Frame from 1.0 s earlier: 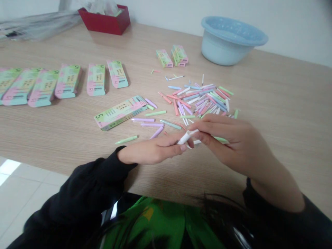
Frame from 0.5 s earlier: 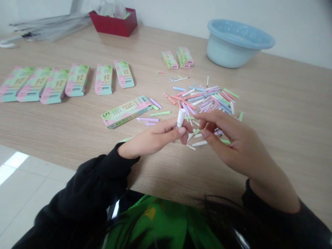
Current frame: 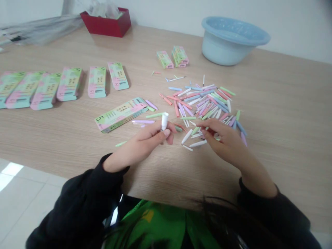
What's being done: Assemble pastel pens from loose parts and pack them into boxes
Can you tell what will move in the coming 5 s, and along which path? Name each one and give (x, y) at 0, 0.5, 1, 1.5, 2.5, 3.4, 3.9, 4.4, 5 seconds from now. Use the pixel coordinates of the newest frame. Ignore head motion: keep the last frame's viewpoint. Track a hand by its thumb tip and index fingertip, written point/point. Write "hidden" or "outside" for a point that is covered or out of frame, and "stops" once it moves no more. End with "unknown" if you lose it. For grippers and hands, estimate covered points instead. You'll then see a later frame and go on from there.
white pen upper barrel: (164, 122) (167, 147) (166, 149) (166, 148) (171, 151) (169, 155) (175, 158) (183, 162) (184, 163)
thin white ink refill: hidden hidden hidden hidden (186, 139) (173, 147) (180, 150) (189, 156) (191, 157)
white tapered pen front barrel: (198, 144) (198, 144) (198, 144) (198, 144) (198, 144) (198, 144) (198, 144) (198, 144) (205, 152)
left hand: (171, 131)/(176, 136) (172, 151)/(174, 158) (172, 152)/(174, 158) (171, 151)/(173, 156) (177, 155)/(184, 156) (174, 153)/(166, 171) (181, 155)/(173, 171) (190, 162)/(188, 176) (192, 164)/(189, 179)
right hand: (204, 131)/(196, 129) (202, 134)/(193, 134) (187, 119)/(188, 122) (181, 123)/(187, 122) (177, 147)/(173, 144) (203, 150)/(198, 151) (208, 149)/(204, 150) (203, 153)/(202, 158) (211, 146)/(211, 146)

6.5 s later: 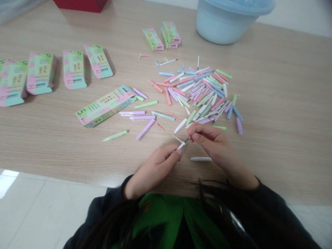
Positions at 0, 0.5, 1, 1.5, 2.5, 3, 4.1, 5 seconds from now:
white pen upper barrel: (177, 150) (177, 148) (179, 152) (180, 157) (182, 155) (181, 133) (166, 155) (163, 148)
thin white ink refill: (183, 144) (182, 141) (185, 147) (187, 150) hidden hidden hidden hidden
white tapered pen front barrel: (201, 159) (201, 159) (228, 150) (211, 139) (201, 144) (213, 120) (195, 129) (194, 128)
left hand: (184, 150)/(180, 164) (182, 148)/(180, 161) (185, 153)/(180, 167) (187, 157)/(181, 171) (188, 162)/(183, 171) (189, 139)/(186, 139) (185, 142)/(190, 161) (181, 137)/(179, 155)
right hand: (191, 135)/(188, 137) (198, 149)/(193, 132) (220, 153)/(218, 150) (203, 141)/(202, 140) (191, 151)/(189, 148) (197, 128)/(195, 126) (188, 140)/(182, 137) (186, 135)/(185, 133)

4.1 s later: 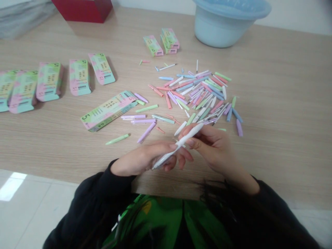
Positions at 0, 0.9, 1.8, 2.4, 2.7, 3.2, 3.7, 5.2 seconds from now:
white pen upper barrel: (165, 158) (163, 151) (171, 142) (164, 144) (173, 138) (175, 139) (179, 131) hidden
white tapered pen front barrel: (191, 133) (191, 132) (194, 131) (194, 130) (196, 130) (196, 130) (212, 123) hidden
pastel pen box: (109, 111) (109, 111) (109, 111) (109, 111) (109, 111) (109, 111) (103, 106) (125, 144)
left hand: (183, 145)/(188, 163) (179, 140)/(178, 158) (178, 135)/(173, 151) (175, 131)/(180, 149) (178, 138)/(173, 150) (179, 140)/(178, 154) (116, 106)/(107, 92) (107, 177)/(141, 148)
right hand: (185, 143)/(180, 140) (184, 138)/(183, 136) (186, 136)/(185, 135) (186, 135)/(185, 133) (187, 135)/(187, 133) (189, 133)/(187, 135) (202, 126)/(201, 123) unknown

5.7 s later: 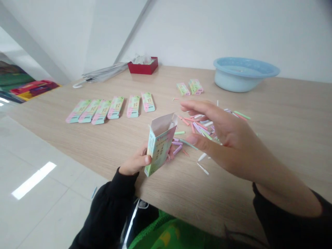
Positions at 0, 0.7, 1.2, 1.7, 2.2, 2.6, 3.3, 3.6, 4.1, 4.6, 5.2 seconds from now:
pastel pen box: (161, 146) (139, 128) (139, 127) (136, 130) stops
white pen barrel tube: hidden hidden hidden hidden (196, 144) (182, 145) (167, 145) (176, 159) (170, 147) (175, 153) (177, 152)
white pen barrel with clip: hidden hidden hidden hidden hidden hidden (196, 126) (194, 147) (190, 136) (202, 141) (209, 159)
left hand: (148, 157)/(171, 146) (142, 133)/(141, 124) (142, 133)/(141, 123) (146, 131)/(149, 130) (197, 153)/(196, 165) (184, 149)/(188, 154) (176, 142)/(176, 148) (192, 156)/(190, 169) (184, 147)/(194, 159) (195, 158)/(191, 164) (192, 156)/(190, 160)
right hand: (187, 136)/(178, 108) (202, 148)/(197, 153) (217, 131)/(210, 133) (210, 122)/(205, 124) (194, 149)/(195, 149) (213, 106)/(205, 105) (200, 127)/(198, 129) (192, 146)/(190, 143) (188, 130)/(193, 136) (200, 138)/(200, 139) (214, 159)/(201, 167)

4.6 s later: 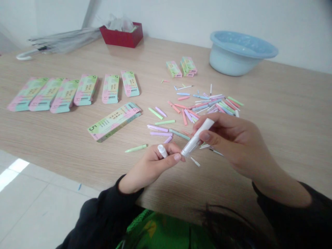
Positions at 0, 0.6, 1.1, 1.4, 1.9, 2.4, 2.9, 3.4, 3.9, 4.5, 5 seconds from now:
white pen barrel tube: (162, 151) (165, 149) (166, 170) (161, 162) (157, 158) (156, 156) (145, 150) (145, 151) (147, 153) (165, 161) (178, 170)
white pen barrel with clip: (198, 137) (210, 166) (184, 159) (176, 150) (169, 147) (166, 144) (154, 137) (153, 138) (156, 138) (178, 149) (192, 157)
small white pen clicker piece: hidden hidden hidden hidden hidden hidden hidden hidden (202, 131) (193, 134) (205, 149)
left hand: (187, 157)/(182, 163) (183, 153)/(181, 157) (190, 166)/(186, 172) (181, 157)/(176, 168) (170, 153)/(169, 160) (168, 147)/(170, 154) (157, 143)/(156, 151) (155, 143)/(153, 152) (157, 144)/(155, 154) (175, 153)/(177, 159) (190, 163)/(190, 172)
right hand: (195, 134)/(195, 134) (215, 165)/(198, 179) (191, 150)/(183, 143) (214, 110)/(207, 112) (204, 108)/(197, 110) (183, 112)/(181, 114) (183, 114)/(177, 116) (180, 128)/(175, 129) (204, 130)/(204, 133) (198, 133)/(190, 133) (206, 146)/(201, 148)

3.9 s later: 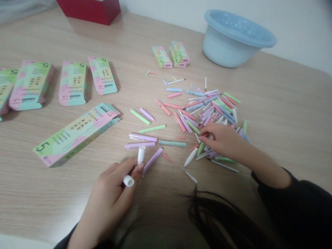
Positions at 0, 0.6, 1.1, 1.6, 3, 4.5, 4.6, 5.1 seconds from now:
white pen barrel tube: (128, 181) (154, 194) (172, 207) (171, 206) (157, 197) (153, 199) (153, 198) (156, 193)
white pen barrel with clip: (141, 156) (172, 172) (190, 185) (189, 186) (171, 174) (165, 174) (165, 173) (166, 170)
small white pen clicker piece: (198, 138) (192, 158) (215, 193) hidden hidden hidden hidden hidden
left hand: (142, 167)/(141, 178) (168, 181)/(171, 186) (189, 198)/(189, 206) (187, 196)/(187, 205) (169, 183)/(170, 185) (161, 180)/(164, 183) (161, 180)/(164, 184) (164, 179)/(168, 178)
right hand: (201, 137)/(200, 139) (200, 157)/(188, 157) (217, 189)/(207, 189) (200, 203)/(187, 187) (241, 145)/(227, 144) (202, 122)/(198, 125) (201, 122)/(195, 124) (201, 118)/(194, 122)

